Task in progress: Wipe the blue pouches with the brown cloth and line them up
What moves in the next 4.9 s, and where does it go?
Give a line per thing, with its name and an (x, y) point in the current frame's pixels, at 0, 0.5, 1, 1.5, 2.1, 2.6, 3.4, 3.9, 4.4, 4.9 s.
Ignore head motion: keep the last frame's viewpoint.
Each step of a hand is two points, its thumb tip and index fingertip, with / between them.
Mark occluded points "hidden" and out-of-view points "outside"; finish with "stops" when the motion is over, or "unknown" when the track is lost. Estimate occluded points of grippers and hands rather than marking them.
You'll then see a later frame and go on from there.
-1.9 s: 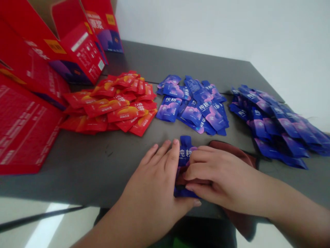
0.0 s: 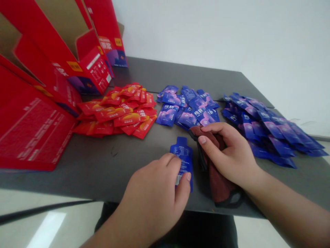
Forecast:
brown cloth: (221, 172) (228, 167) (224, 182) (228, 166) (223, 177) (224, 168) (225, 166) (219, 170) (227, 165) (220, 173)
left hand: (183, 171)/(182, 159) (191, 205)/(181, 144) (193, 193)/(177, 141) (184, 179)/(176, 145) (180, 176)/(175, 141) (180, 177)/(176, 142) (186, 190)/(174, 142) (187, 187)/(175, 142) (186, 186)/(176, 143) (184, 177)/(180, 150)
right hand: (201, 137)/(203, 130) (182, 174)/(181, 175) (189, 150)/(183, 146) (181, 168)/(179, 168) (188, 161)/(182, 154) (178, 159)/(177, 158) (179, 185)/(177, 182) (180, 149)/(178, 148) (182, 186)/(178, 186) (181, 147)/(180, 148)

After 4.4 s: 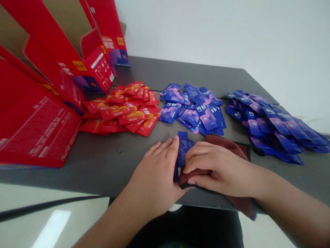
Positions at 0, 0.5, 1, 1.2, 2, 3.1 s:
brown cloth: (232, 162) (225, 170) (231, 164) (258, 177) hidden (234, 150)
blue pouch: (183, 157) (188, 159) (179, 146) (236, 128) outside (310, 131)
left hand: (191, 184)/(180, 141) (189, 174)/(184, 148) (171, 164)/(177, 142) (232, 158)/(233, 123) unknown
right hand: (188, 183)/(183, 183) (185, 145)/(184, 145) (194, 136)/(190, 135) (287, 120)/(226, 105) (329, 131)/(329, 120) (314, 129)/(304, 127)

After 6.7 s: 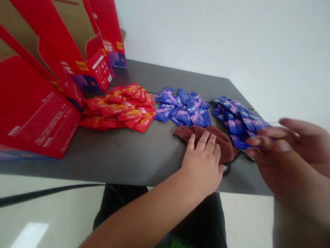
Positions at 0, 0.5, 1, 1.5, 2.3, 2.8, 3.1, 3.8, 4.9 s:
brown cloth: (209, 142) (210, 141) (220, 139) (208, 162) (211, 160) (211, 160) (214, 159) (221, 150) (210, 157)
blue pouch: (196, 117) (197, 114) (210, 101) (170, 134) (183, 150) (183, 158) (183, 158) (180, 161) (184, 158)
left hand: (225, 165)/(219, 145) (226, 164)/(218, 144) (227, 144)/(207, 113) (168, 139)/(161, 118) (189, 172)/(182, 140) (192, 178)/(177, 134) (190, 179)/(177, 135) (188, 182)/(180, 137) (194, 177)/(180, 137)

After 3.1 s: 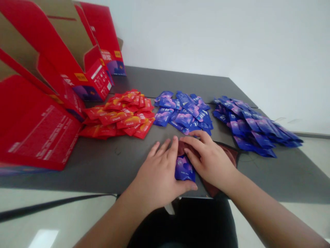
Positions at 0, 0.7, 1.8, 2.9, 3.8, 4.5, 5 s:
brown cloth: (217, 165) (219, 159) (217, 165) (224, 174) (219, 169) (220, 171) (220, 183)
left hand: (193, 186)/(177, 140) (191, 189)/(181, 142) (196, 185)/(180, 142) (192, 172)/(179, 141) (196, 182)/(179, 140) (191, 184)/(178, 140) (191, 182)/(178, 140)
right hand: (187, 149)/(180, 141) (184, 156)/(180, 152) (184, 156)/(181, 155) (185, 151)/(185, 153) (187, 145)/(181, 146) (182, 155)/(179, 158) (191, 153)/(184, 151)

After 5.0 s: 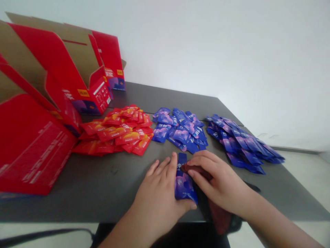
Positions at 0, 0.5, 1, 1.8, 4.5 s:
brown cloth: (219, 203) (218, 190) (219, 188) (219, 178) (219, 178)
blue pouch: (184, 181) (184, 182) (193, 217) (260, 136) hidden
left hand: (191, 203)/(177, 157) (192, 204)/(177, 158) (165, 216)/(187, 198) (196, 147)/(185, 136) (186, 147)/(181, 139)
right hand: (191, 172)/(185, 170) (187, 165)/(184, 166) (193, 158)/(188, 154) (264, 134)/(269, 127) unknown

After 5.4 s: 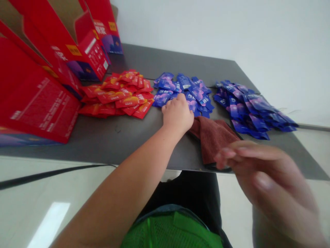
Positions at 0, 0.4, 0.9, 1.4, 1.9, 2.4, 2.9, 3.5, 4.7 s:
brown cloth: (216, 138) (215, 137) (212, 145) (215, 149) (210, 148) (219, 153) (212, 150) (218, 158) (211, 147)
blue pouch: (188, 102) (186, 105) (183, 145) (185, 145) (184, 146) (183, 141) (184, 145) (182, 140) (180, 143)
left hand: (188, 110)/(185, 102) (183, 109)/(186, 106) (187, 160)/(177, 123) (191, 171)/(184, 125) (196, 172)/(181, 124) (189, 166)/(182, 125) (189, 173)/(181, 125) (188, 169)/(181, 126) (186, 152)/(179, 131)
right hand: (243, 176)/(231, 152) (201, 134)/(200, 123) (205, 137)/(201, 118) (183, 150)/(182, 153) (194, 130)/(190, 118) (185, 150)/(182, 152) (192, 125)/(186, 116) (179, 155)/(178, 155) (201, 121)/(209, 110)

